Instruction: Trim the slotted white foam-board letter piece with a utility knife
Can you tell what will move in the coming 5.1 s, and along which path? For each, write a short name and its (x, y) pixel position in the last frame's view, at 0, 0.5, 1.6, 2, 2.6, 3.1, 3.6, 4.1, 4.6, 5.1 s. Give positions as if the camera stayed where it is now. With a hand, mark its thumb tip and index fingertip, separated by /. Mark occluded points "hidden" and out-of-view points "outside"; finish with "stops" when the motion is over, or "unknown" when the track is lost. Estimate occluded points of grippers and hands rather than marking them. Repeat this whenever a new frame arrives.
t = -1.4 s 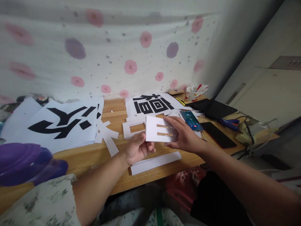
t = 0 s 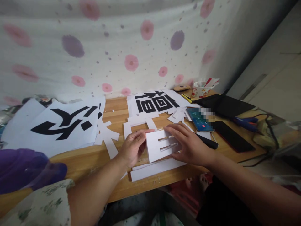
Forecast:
slotted white foam-board letter piece: (164, 144) (163, 143) (165, 140) (162, 143) (163, 133) (165, 134) (168, 141) (166, 140) (170, 133) (162, 135)
left hand: (148, 133)/(152, 131) (148, 133)/(151, 130) (154, 141)/(155, 131) (158, 145)/(158, 139) (153, 139)/(150, 132) (152, 138)/(152, 129) (154, 149)/(158, 140) (152, 148)/(156, 139) (146, 133)/(149, 128) (150, 134)/(149, 132)
right hand: (171, 150)/(163, 129) (171, 150)/(164, 129) (173, 148)/(167, 128) (173, 151)/(165, 129) (196, 123)/(186, 126) (198, 134)/(192, 132) (192, 139)/(193, 129) (188, 138)/(183, 138) (192, 134)/(186, 135) (183, 141)/(179, 140)

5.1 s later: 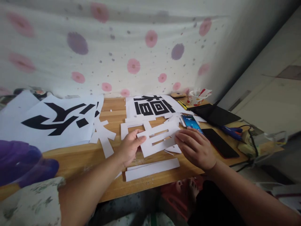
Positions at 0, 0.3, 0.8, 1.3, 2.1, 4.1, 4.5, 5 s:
slotted white foam-board letter piece: (159, 137) (160, 139) (161, 150) (160, 152) (164, 147) (162, 145) stops
left hand: (148, 136)/(147, 133) (147, 142)/(148, 140) (152, 147)/(153, 141) (152, 146)/(153, 141) (148, 143)/(148, 137) (151, 140)/(145, 134) (150, 141)/(147, 136) (148, 140)/(144, 136)
right hand: (178, 144)/(174, 143) (174, 143)/(173, 136) (168, 145)/(165, 138) (167, 145)/(165, 139) (180, 146)/(180, 134) (175, 135)/(170, 128) (176, 135)/(172, 131) (174, 135)/(170, 128)

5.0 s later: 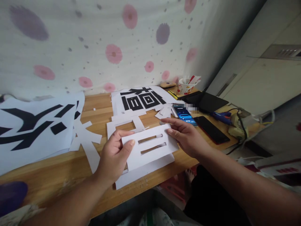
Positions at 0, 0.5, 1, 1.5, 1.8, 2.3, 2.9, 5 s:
slotted white foam-board letter piece: (150, 145) (151, 144) (151, 132) (148, 135) (148, 137) (149, 136) (147, 134) (145, 139)
left hand: (135, 140)/(131, 135) (136, 136)/(138, 136) (134, 140)/(133, 143) (137, 139)/(136, 144) (134, 139)/(137, 146) (136, 139)/(140, 148) (130, 130)/(142, 127) (137, 164)/(143, 148)
right hand: (165, 129)/(160, 121) (170, 139)/(160, 132) (170, 134)/(167, 136) (164, 136)/(160, 136) (164, 137)/(162, 137) (164, 132)/(163, 136) (160, 129)/(159, 133) unknown

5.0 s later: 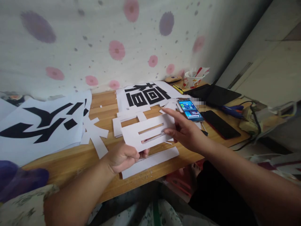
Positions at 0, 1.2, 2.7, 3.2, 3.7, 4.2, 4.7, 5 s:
slotted white foam-board letter piece: (149, 133) (151, 132) (153, 132) (153, 132) (155, 131) stops
left hand: (141, 156)/(147, 141) (122, 127)/(150, 130) (131, 124)/(148, 125) (130, 123)/(148, 125) (133, 126)/(149, 125) (131, 124)/(144, 123) (145, 134)/(146, 131) (144, 132)/(145, 133)

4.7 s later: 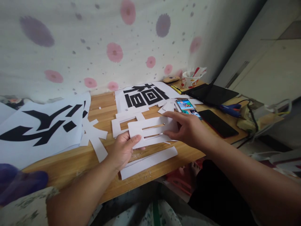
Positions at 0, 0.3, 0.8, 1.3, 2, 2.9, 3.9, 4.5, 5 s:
left hand: (143, 135)/(143, 132) (142, 133)/(143, 133) (142, 133)/(141, 133) (140, 132)/(141, 134) (140, 131)/(142, 133) (138, 131)/(140, 130) (140, 132)/(142, 132) (139, 131)/(141, 130) (139, 134)/(137, 128)
right hand: (167, 131)/(162, 116) (165, 131)/(162, 116) (165, 133)/(161, 118) (164, 133)/(161, 118) (163, 133)/(160, 117) (169, 123)/(163, 109) (165, 116)/(168, 124) (165, 115)/(168, 124) (163, 119)/(167, 126)

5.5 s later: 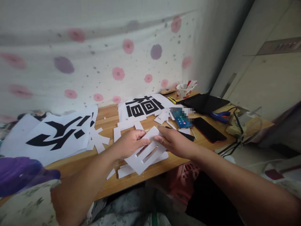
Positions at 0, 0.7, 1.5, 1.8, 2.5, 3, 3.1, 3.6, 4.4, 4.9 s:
slotted white foam-board letter piece: (146, 151) (156, 158) (148, 150) (151, 157) (152, 149) (150, 132) (150, 132) (138, 128) (138, 130) (139, 133)
black utility knife: (184, 135) (184, 135) (184, 135) (184, 135) (184, 135) (184, 135) (184, 135) (171, 130) (161, 140) (156, 142)
left hand: (151, 140)/(148, 146) (155, 147)/(153, 145) (144, 138)/(142, 136) (142, 132)/(138, 125) (149, 121)/(142, 131) (157, 142)/(156, 137) (157, 143)/(156, 139) (144, 137)/(143, 134) (140, 142)/(143, 138) (138, 146)/(144, 142)
right hand: (153, 138)/(158, 141) (169, 156)/(168, 153) (154, 157)/(154, 162) (155, 159)/(160, 165) (156, 147)/(164, 153) (157, 133)/(161, 140) (156, 132)/(160, 139) (174, 133)/(172, 130) (158, 148)/(154, 137) (153, 149)/(153, 142)

